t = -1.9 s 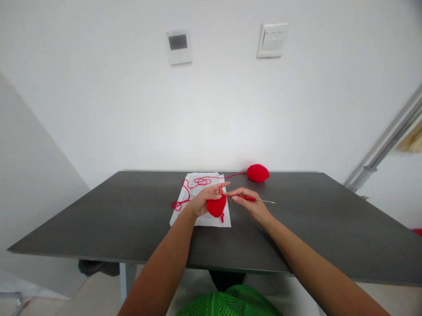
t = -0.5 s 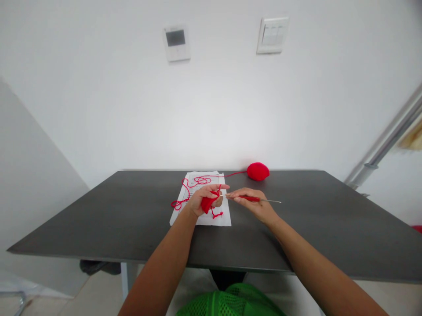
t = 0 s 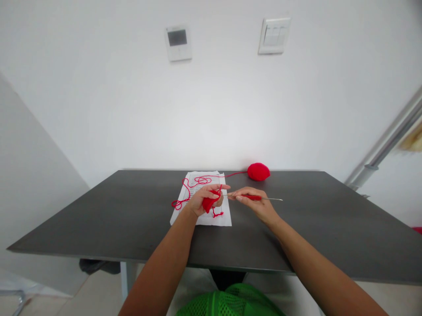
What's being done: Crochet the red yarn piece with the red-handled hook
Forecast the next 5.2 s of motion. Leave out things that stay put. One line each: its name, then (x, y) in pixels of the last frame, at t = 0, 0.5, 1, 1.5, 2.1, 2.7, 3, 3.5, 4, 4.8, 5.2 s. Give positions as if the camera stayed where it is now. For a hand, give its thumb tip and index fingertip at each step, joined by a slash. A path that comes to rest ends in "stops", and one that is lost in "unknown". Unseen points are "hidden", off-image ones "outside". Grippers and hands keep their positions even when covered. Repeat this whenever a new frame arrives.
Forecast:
red crocheted piece: (210, 203) (215, 202) (221, 203) (222, 203) (222, 203) (222, 204) (222, 204) (224, 201) (223, 203) (223, 201) (220, 199)
red-handled crochet hook: (253, 197) (254, 194) (250, 202) (249, 201) (256, 194) (254, 196) (252, 200) (249, 206) (243, 207) (239, 209) (244, 203)
left hand: (218, 198)/(231, 187) (223, 199)/(229, 189) (229, 199)/(229, 180) (229, 198)/(228, 179) (227, 195)/(227, 185) (225, 197)/(227, 187) (225, 197)/(227, 187) (228, 195)/(226, 183) (228, 195)/(224, 183) (227, 192)/(224, 179) (222, 193)/(223, 181)
right hand: (236, 197)/(234, 197) (239, 194)/(236, 193) (233, 198)/(233, 198) (233, 197)/(232, 197) (238, 192)/(237, 193) (236, 197)/(235, 198) (235, 198)/(233, 201) (234, 199)/(231, 199) (233, 203)/(226, 199) stops

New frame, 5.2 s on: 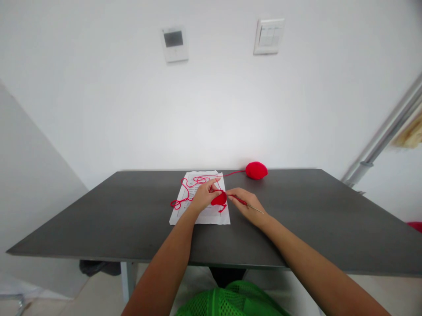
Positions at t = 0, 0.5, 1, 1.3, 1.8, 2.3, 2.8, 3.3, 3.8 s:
red crocheted piece: (220, 198) (221, 203) (221, 206) (223, 205) (226, 204) (226, 205) (222, 207) (216, 203) (209, 203)
red-handled crochet hook: (243, 202) (253, 192) (247, 199) (247, 201) (245, 202) (246, 205) (246, 201) stops
left hand: (221, 193)/(222, 180) (224, 197)/(226, 188) (225, 199)/(229, 187) (226, 200)/(228, 182) (225, 197)/(225, 179) (227, 199)/(230, 185) (227, 199)/(231, 187) (225, 197)/(227, 183) (219, 198)/(225, 190)
right hand: (230, 198)/(224, 196) (237, 192)/(235, 193) (234, 198)/(229, 196) stops

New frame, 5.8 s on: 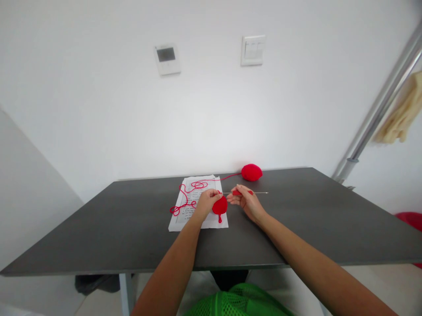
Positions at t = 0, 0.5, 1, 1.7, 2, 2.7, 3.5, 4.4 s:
red crocheted piece: (220, 205) (215, 203) (212, 201) (213, 202) (210, 200) (214, 203) stops
red-handled crochet hook: (244, 192) (230, 203) (211, 219) stops
left hand: (224, 195)/(221, 197) (216, 192)/(213, 195) (212, 191)/(210, 193) (213, 192)/(210, 195) (212, 191)/(208, 193) (216, 194)/(213, 196) stops
right hand: (236, 185)/(233, 191) (226, 199)/(223, 200) (242, 195)/(239, 190) (228, 196)/(220, 193) (216, 192)/(213, 199) (218, 194)/(216, 202) (218, 194)/(219, 203) (217, 193)/(214, 204)

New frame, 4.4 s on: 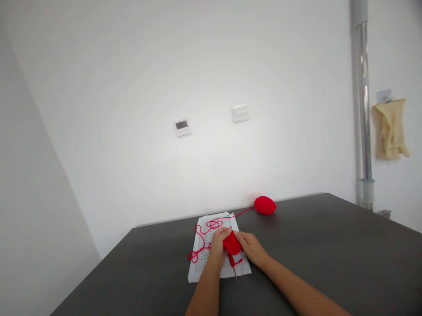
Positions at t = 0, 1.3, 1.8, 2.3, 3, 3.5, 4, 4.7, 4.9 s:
red crocheted piece: (232, 243) (238, 239) (238, 238) (238, 236) (237, 230) (236, 229) (237, 228) (237, 229) (234, 227)
left hand: (232, 230)/(229, 235) (234, 228)/(232, 237) (235, 227)/(231, 239) (233, 227)/(235, 233) (235, 227)/(235, 236) (238, 231)/(240, 237) (238, 232)/(240, 237) (243, 236)/(244, 235) (241, 233)/(242, 232)
right hand: (234, 231)/(233, 245) (238, 226)/(241, 239) (239, 225)/(240, 237) (238, 224)/(238, 236) (242, 220)/(244, 237) (241, 224)/(244, 239) (240, 222)/(244, 237) (241, 223)/(245, 239) (238, 225)/(242, 238)

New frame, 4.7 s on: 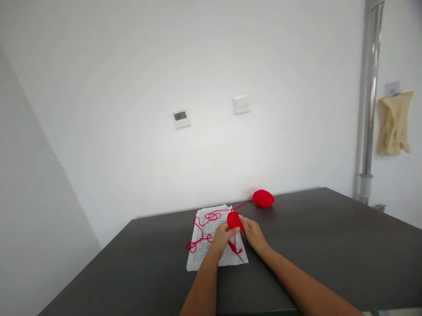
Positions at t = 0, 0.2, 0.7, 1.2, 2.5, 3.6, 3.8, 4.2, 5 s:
left hand: (241, 227)/(242, 227) (239, 225)/(241, 224) (239, 224)/(239, 228) (236, 221)/(240, 229) (229, 217)/(233, 223) (229, 218)/(231, 226) (219, 216)/(220, 219) (229, 219)/(229, 230) (230, 216)/(232, 230)

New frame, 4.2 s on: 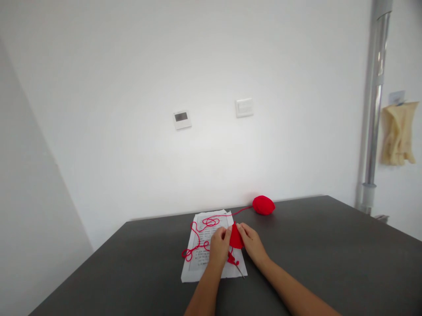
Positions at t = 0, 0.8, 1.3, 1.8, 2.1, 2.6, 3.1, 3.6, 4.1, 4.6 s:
red crocheted piece: (235, 236) (234, 238) (239, 230) (233, 227) (235, 229) (231, 232) (234, 238) (234, 237) (232, 239) (233, 242)
left hand: (228, 226)/(227, 237) (229, 223)/(230, 238) (238, 231)/(237, 243) (240, 233)/(238, 245) (243, 236)/(239, 247) (223, 221)/(228, 242) (229, 224)/(231, 247) (228, 223)/(230, 245) (228, 225)/(226, 231) (231, 227)/(228, 235)
right hand: (236, 224)/(240, 236) (235, 224)/(235, 234) (241, 219)/(241, 230) (240, 220)/(239, 235) (240, 220)/(241, 236) (229, 231)/(230, 243) (235, 225)/(238, 238) (236, 224)/(239, 240) (235, 227)/(239, 239) (233, 228)/(237, 239)

